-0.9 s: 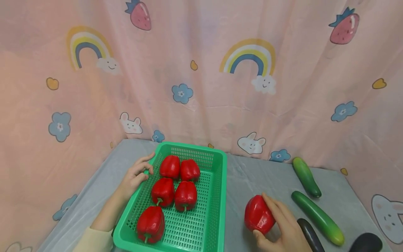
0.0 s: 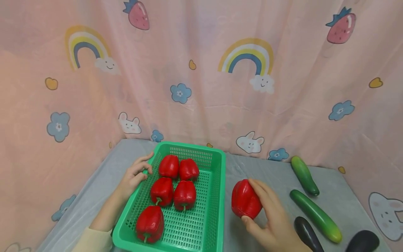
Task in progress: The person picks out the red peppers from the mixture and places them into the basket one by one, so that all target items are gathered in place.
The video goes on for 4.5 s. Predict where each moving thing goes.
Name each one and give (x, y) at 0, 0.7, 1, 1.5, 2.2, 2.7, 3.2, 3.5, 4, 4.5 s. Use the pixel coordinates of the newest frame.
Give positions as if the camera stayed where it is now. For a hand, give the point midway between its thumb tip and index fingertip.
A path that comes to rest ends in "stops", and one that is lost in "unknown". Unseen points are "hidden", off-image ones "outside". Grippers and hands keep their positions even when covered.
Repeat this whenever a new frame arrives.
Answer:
red bell pepper: (246, 200) (228, 192) (222, 192) (211, 191) (192, 199) (184, 203) (178, 211) (177, 216) (175, 223) (174, 227)
right hand: (248, 199) (231, 193) (225, 191) (214, 191) (195, 198) (186, 203) (179, 209) (177, 214) (177, 222) (175, 226)

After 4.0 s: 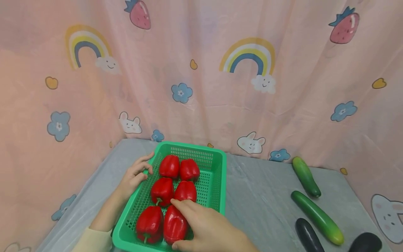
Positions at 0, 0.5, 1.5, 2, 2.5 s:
red bell pepper: (176, 224) (174, 228) (175, 230) (181, 232) (183, 232)
right hand: (177, 222) (176, 227) (177, 227) (177, 224) (189, 207)

